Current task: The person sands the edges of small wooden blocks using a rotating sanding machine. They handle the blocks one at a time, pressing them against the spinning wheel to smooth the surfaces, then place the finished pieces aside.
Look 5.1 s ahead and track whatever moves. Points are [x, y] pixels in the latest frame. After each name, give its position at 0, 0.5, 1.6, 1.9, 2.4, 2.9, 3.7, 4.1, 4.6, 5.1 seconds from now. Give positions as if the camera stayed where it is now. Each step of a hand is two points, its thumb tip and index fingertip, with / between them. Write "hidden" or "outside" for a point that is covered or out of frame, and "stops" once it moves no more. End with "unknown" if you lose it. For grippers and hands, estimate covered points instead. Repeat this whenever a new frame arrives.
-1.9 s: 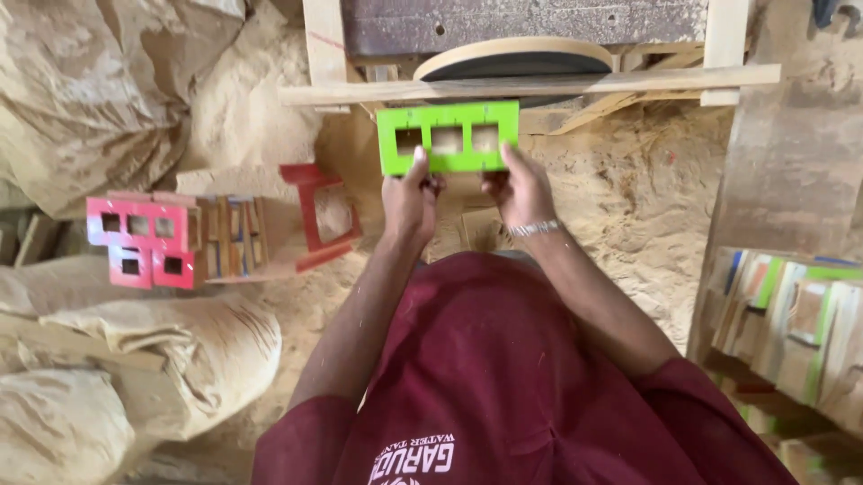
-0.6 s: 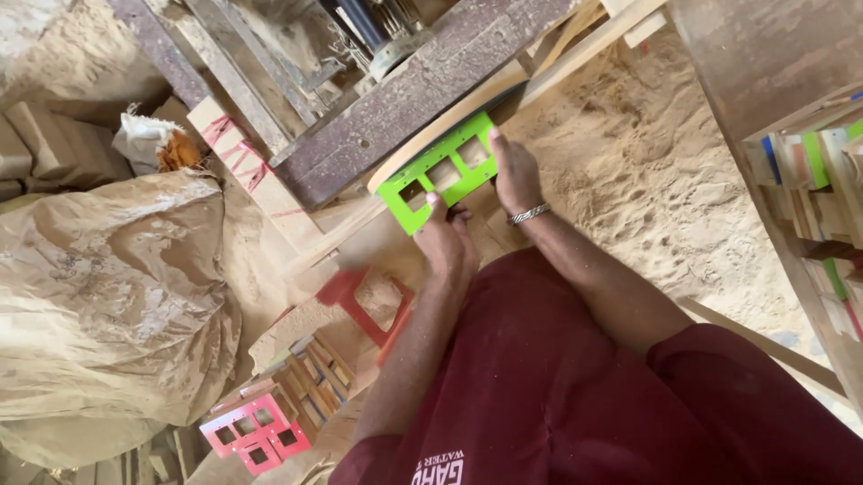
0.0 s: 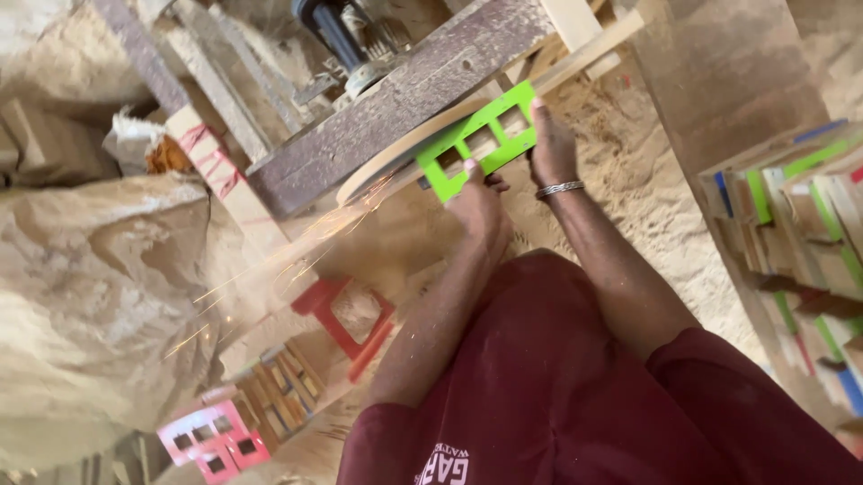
green-faced wooden block with three square holes: [479, 140] [561, 167] [430, 203] [438, 174] [511, 146] [542, 255] [442, 220] [447, 222] [466, 218] [493, 209]
left hand: [469, 160]/[469, 162] [538, 200]/[538, 191] [420, 227]/[426, 223] [430, 198]/[429, 193] [504, 166]/[502, 164] [517, 286]/[482, 261] [428, 222]/[442, 222] [432, 226]/[443, 222] [451, 216]/[460, 212] [477, 212]/[483, 209]
right hand: [542, 103]/[526, 129] [630, 142]/[600, 158] [477, 183]/[476, 202] [481, 147]/[481, 164] [562, 115]/[554, 141] [547, 274]/[568, 240] [450, 200]/[457, 217] [453, 206]/[461, 223] [474, 197]/[472, 219] [504, 189]/[503, 211]

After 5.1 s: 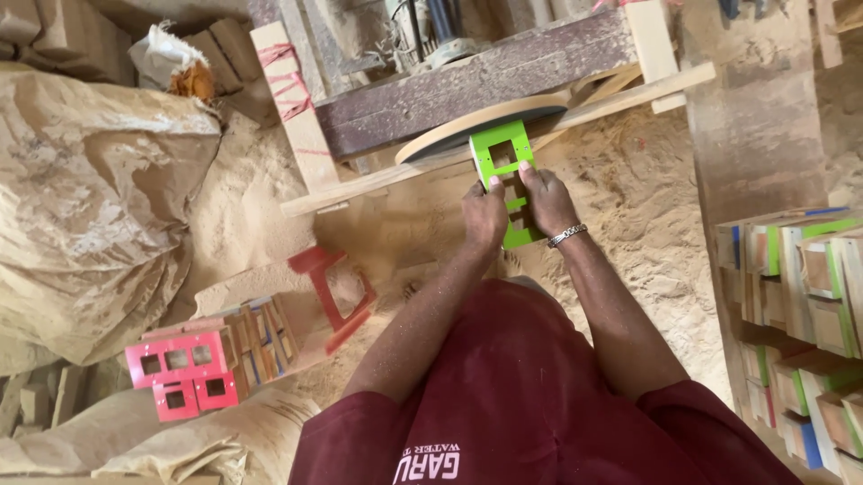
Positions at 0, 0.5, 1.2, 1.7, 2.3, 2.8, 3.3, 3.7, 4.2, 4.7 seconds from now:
green-faced wooden block with three square holes: [510, 182] [535, 182] [525, 232] [456, 201] [539, 204] [528, 304] [453, 239] [395, 186] [404, 152] [462, 138]
left hand: [494, 180]/[498, 182] [521, 184]/[515, 184] [510, 259]/[496, 219] [443, 199]/[454, 203] [524, 200]/[527, 199] [531, 334]/[516, 294] [430, 255]/[425, 243] [383, 200]/[380, 191] [391, 168]/[380, 158] [450, 154]/[435, 146]
right hand: [528, 162]/[519, 187] [554, 163]/[536, 186] [544, 245]/[537, 220] [473, 182]/[472, 202] [558, 189]/[542, 199] [564, 327]/[564, 278] [508, 228]/[494, 243] [451, 164]/[443, 190] [461, 134]/[453, 165] [523, 115]/[503, 136]

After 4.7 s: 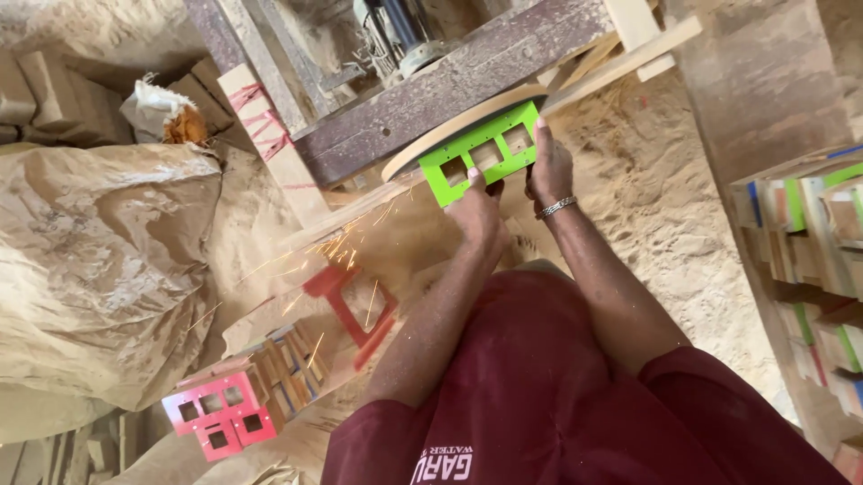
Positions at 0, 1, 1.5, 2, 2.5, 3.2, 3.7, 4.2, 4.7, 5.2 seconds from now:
green-faced wooden block with three square holes: [483, 152] [649, 267] [576, 260] [462, 183] [482, 137] [593, 90] [619, 233] [553, 260] [511, 213] [524, 217]
left hand: [474, 171]/[457, 164] [618, 301]/[599, 256] [547, 286]/[537, 264] [450, 203]/[441, 192] [473, 159]/[472, 153] [576, 124]/[578, 117] [577, 288]/[510, 224] [551, 274]/[531, 238] [494, 212]/[508, 208] [510, 213]/[511, 209]
right hand: [544, 119]/[526, 141] [771, 267]/[690, 235] [651, 262]/[612, 251] [511, 157]/[506, 182] [535, 104]/[528, 136] [665, 57]/[641, 83] [671, 261]/[671, 200] [576, 266]/[575, 221] [526, 195]/[514, 214] [539, 197]/[534, 219]

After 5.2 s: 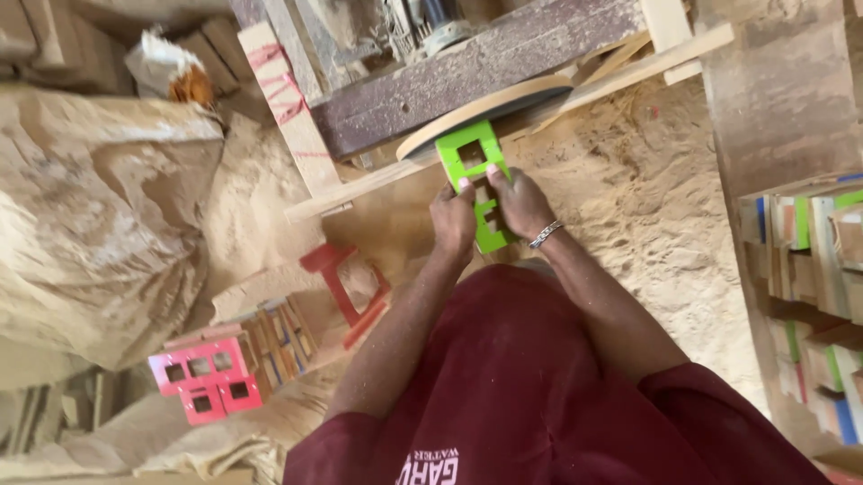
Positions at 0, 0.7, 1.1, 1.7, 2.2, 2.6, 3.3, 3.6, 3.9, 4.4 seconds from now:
green-faced wooden block with three square holes: [479, 185] [510, 178] [526, 170] [509, 241] [433, 186] [452, 181] [488, 171] [495, 178] [443, 235] [411, 183]
left hand: [465, 179]/[469, 177] [494, 181]/[491, 181] [510, 168]/[513, 167] [496, 270]/[474, 229] [418, 183]/[430, 182] [438, 174]/[444, 175] [471, 168]/[475, 170] [479, 180]/[463, 173] [452, 245]/[453, 234] [384, 196]/[394, 184]
right hand: [492, 163]/[489, 188] [519, 162]/[510, 179] [537, 151]/[529, 169] [520, 260]/[514, 226] [444, 166]/[441, 188] [464, 158]/[461, 181] [501, 150]/[493, 167] [500, 172]/[510, 181] [452, 254]/[464, 223] [456, 176]/[438, 179]

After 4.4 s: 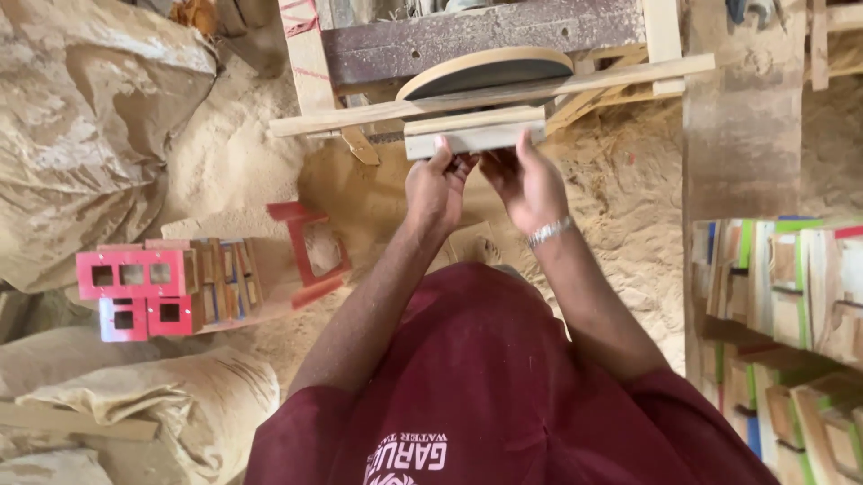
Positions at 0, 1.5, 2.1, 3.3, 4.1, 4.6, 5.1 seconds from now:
green-faced wooden block with three square holes: [475, 133] [542, 87] [625, 135] hidden hidden hidden hidden
red-faced wooden block with three square holes: [132, 272] [132, 272] [132, 272] [132, 272] [132, 272] [161, 183] [403, 119]
left hand: [442, 141]/[452, 133] [521, 95]/[528, 103] [573, 172]/[581, 164] [519, 235]/[526, 229] [221, 214]/[184, 213] [237, 208]/[225, 206] [460, 207]/[433, 185]
right hand: [529, 132]/[503, 135] [599, 78]/[572, 88] [722, 167]/[660, 136] outside [557, 242]/[566, 229] [504, 201]/[510, 187] [450, 179]/[449, 146]

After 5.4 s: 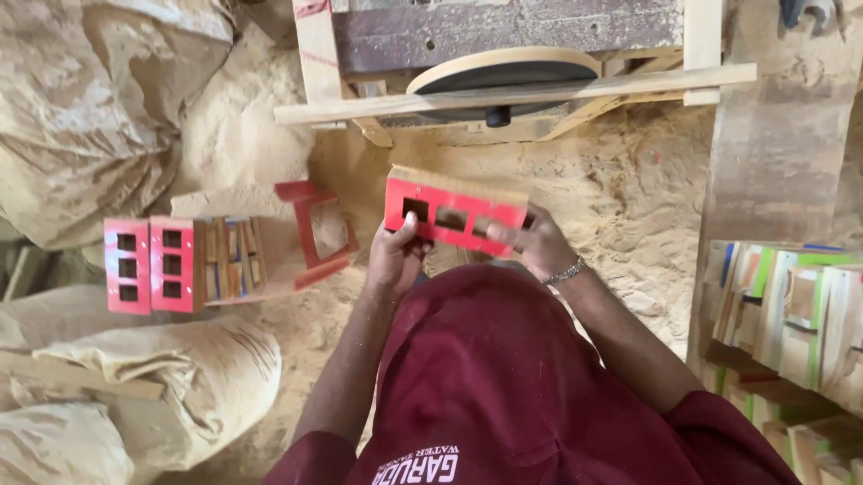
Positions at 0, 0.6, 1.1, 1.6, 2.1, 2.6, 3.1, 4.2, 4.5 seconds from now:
red-faced wooden block with three square holes: [454, 212] [481, 92] [466, 38] [514, 5] [596, 11] [651, 87] [514, 49] outside outside
left hand: [411, 214]/[416, 206] [427, 129]/[433, 133] [424, 96]/[429, 97] [468, 73]/[473, 77] [540, 73]/[542, 82] [570, 135]/[560, 114] [456, 102]/[457, 103] [519, 42]/[518, 42] [537, 68]/[538, 69]
right hand: [498, 226]/[492, 204] [522, 107]/[501, 132] [519, 73]/[498, 110] [563, 53]/[541, 97] [640, 45]/[607, 67] [711, 113]/[667, 102] [557, 72]/[536, 101] [609, 6]/[591, 38] [631, 27]/[625, 51]

